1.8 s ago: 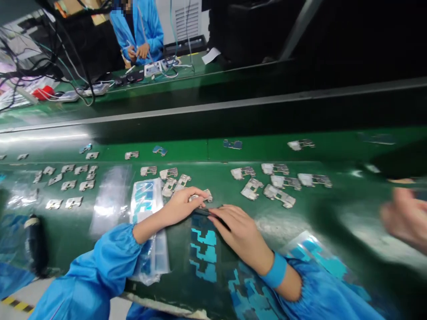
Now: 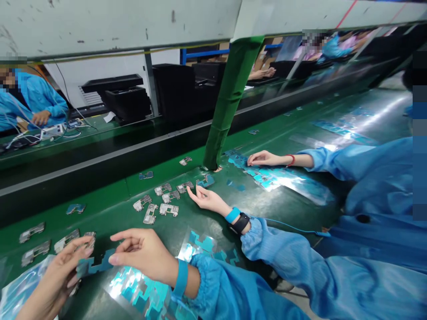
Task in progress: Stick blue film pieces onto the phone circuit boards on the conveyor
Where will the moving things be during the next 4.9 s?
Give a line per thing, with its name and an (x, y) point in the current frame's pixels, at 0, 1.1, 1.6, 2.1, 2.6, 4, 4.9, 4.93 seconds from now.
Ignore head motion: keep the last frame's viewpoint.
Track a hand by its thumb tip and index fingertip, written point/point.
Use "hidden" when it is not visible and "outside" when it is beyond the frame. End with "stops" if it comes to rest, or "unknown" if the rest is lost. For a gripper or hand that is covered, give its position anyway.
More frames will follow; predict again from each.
silver phone circuit board: (87, 244) (115, 253) (118, 245) (124, 247) (126, 251) (118, 265) (131, 255) (131, 255)
blue film piece: (97, 264) (116, 233) (122, 226) (127, 228) (133, 246) (126, 251) (132, 260) (132, 260)
left hand: (98, 249)/(93, 240) (122, 258)/(116, 245) (117, 251)/(112, 240) (124, 259)/(122, 242) (126, 270)/(126, 248) (120, 256)/(120, 250) (129, 269)/(128, 251) (130, 269)/(128, 251)
right hand: (103, 270)/(107, 244) (117, 249)/(125, 235) (124, 234)/(131, 227) (130, 228)/(137, 228) (136, 243)/(145, 239) (130, 249)/(142, 246) (135, 252)/(147, 251) (135, 253)/(146, 251)

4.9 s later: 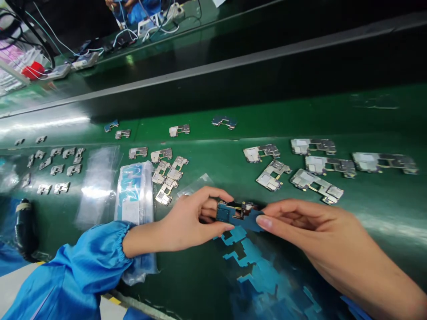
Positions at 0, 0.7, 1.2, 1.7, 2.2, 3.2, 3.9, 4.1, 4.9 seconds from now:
left hand: (237, 229)/(230, 202) (231, 211)/(236, 206) (229, 210)/(238, 207) (231, 209)/(238, 207) (231, 210)/(236, 208) (234, 214)/(229, 209) (240, 217)/(228, 211) (239, 215)/(228, 211) (236, 215)/(226, 208)
right hand: (257, 218)/(259, 219) (255, 216)/(256, 221) (256, 218)/(258, 225) (255, 219)/(255, 225) (251, 217)/(252, 224) (252, 215)/(256, 227) (250, 218)/(252, 229) stops

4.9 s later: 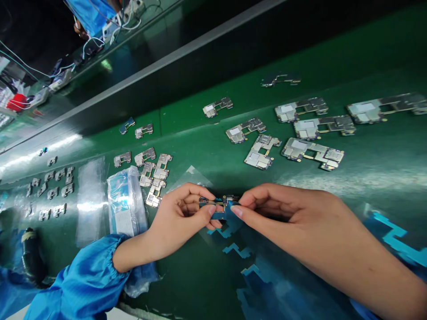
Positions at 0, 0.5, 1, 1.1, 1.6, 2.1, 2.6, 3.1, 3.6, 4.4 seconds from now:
silver phone circuit board: (220, 204) (220, 205) (219, 204) (220, 205) (220, 202) (222, 212) (192, 105) (218, 88) stops
blue film piece: (222, 212) (222, 212) (222, 211) (222, 211) (222, 210) (225, 220) (194, 107) (218, 88) stops
blue film piece: hidden hidden hidden hidden hidden hidden hidden hidden (195, 188) (216, 162)
clear sheet of blue film pieces: (242, 249) (242, 249) (242, 249) (242, 249) (242, 249) (242, 249) (242, 249) (227, 267) (200, 254) (208, 224)
left hand: (222, 207)/(212, 202) (220, 205)/(216, 201) (218, 207)/(218, 200) (218, 207)/(218, 200) (218, 208)/(219, 203) (221, 218)/(214, 208) (186, 101)/(179, 97) (166, 124)/(161, 124) (199, 193)/(204, 175) (195, 205)/(202, 185)
right hand: (234, 208)/(241, 219) (235, 206)/(242, 215) (234, 206)/(240, 214) (235, 206)/(241, 214) (234, 201)/(250, 208) (236, 194)/(244, 218) (244, 177)/(232, 190) (209, 220)/(188, 206) (199, 202)/(208, 191) (232, 166)/(228, 162)

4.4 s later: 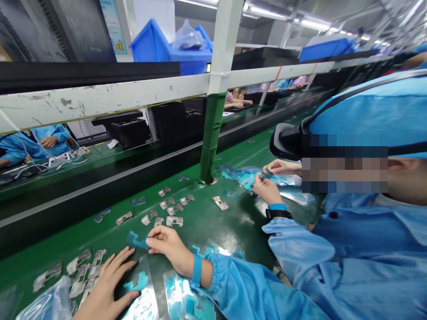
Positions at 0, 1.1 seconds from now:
circuit board with blue film: (102, 215) (110, 211)
clear sheet of blue film pieces: (139, 292) (136, 279)
left hand: (132, 287)/(136, 265) (111, 217)/(110, 212)

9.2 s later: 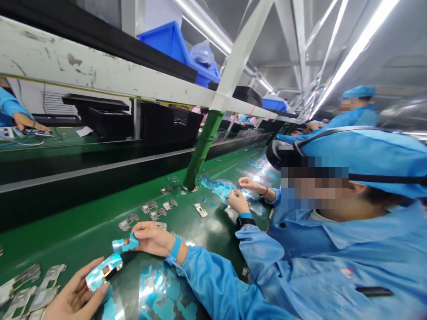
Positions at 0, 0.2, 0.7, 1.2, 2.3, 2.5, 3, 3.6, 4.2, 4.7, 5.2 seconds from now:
blue film piece: (125, 244) (128, 249) (123, 261) (126, 262) (130, 222) (132, 217) (123, 235) (117, 258) (113, 302) (110, 312) (111, 311)
circuit board with blue film: (104, 271) (107, 270) (95, 273) (104, 269) (94, 275) (98, 217) (103, 218) stops
silver phone circuit board: hidden hidden (8, 249) (8, 249) (8, 249) (8, 249) (37, 245) outside (77, 319) (86, 315) (94, 310)
left hand: (108, 276)/(102, 259) (114, 278)/(104, 264) (118, 286)/(111, 264) (119, 289)/(113, 268) (103, 269)/(97, 259) (101, 223)/(94, 216) (56, 230)/(53, 226) (84, 271)/(76, 287) outside/(108, 301) outside/(108, 297) outside/(116, 290)
right hand: (133, 227)/(127, 229) (132, 232)/(126, 235) (130, 248)/(128, 239) (130, 247)/(130, 240) (134, 237)/(140, 216) (138, 231)/(142, 214) (132, 235)/(133, 228) (129, 252)/(130, 248) (118, 287)/(118, 257) (114, 293)/(119, 263) (113, 293)/(121, 264)

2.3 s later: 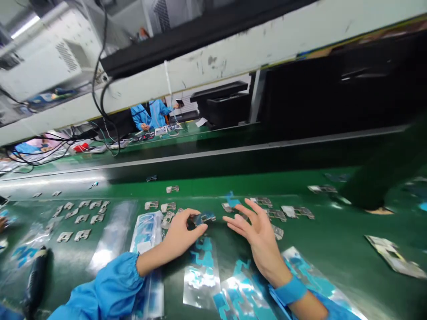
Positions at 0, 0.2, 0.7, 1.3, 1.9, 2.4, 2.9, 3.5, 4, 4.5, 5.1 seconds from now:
blue film piece: (232, 200) (235, 196) (224, 209) (218, 222) (212, 249) (209, 253) (210, 254) (210, 254) (212, 254) (212, 252) (210, 247)
circuit board with blue film: (204, 219) (207, 184) (211, 186) stops
silver phone circuit board: (172, 189) (172, 189) (176, 188) (188, 222) (198, 241) (200, 244) (203, 245) (205, 246) (207, 247) (207, 243) (206, 237)
left hand: (206, 224)/(202, 215) (206, 192)/(202, 185) (181, 185)/(180, 182) (196, 215)/(191, 222) (210, 262)/(208, 246) (210, 266)/(208, 244) (212, 265)/(214, 244) (211, 271)/(214, 245) (212, 273)/(214, 246) (206, 254)/(212, 245) (201, 234)/(207, 242)
right hand: (236, 214)/(243, 200) (240, 211)/(246, 199) (233, 212)/(234, 208) (229, 222)/(229, 221) (216, 241)/(218, 223) (213, 243)/(218, 227) (212, 242)/(219, 229) (214, 243)/(219, 231) (215, 244)/(220, 233) (215, 243)/(221, 234) (214, 241)/(222, 234)

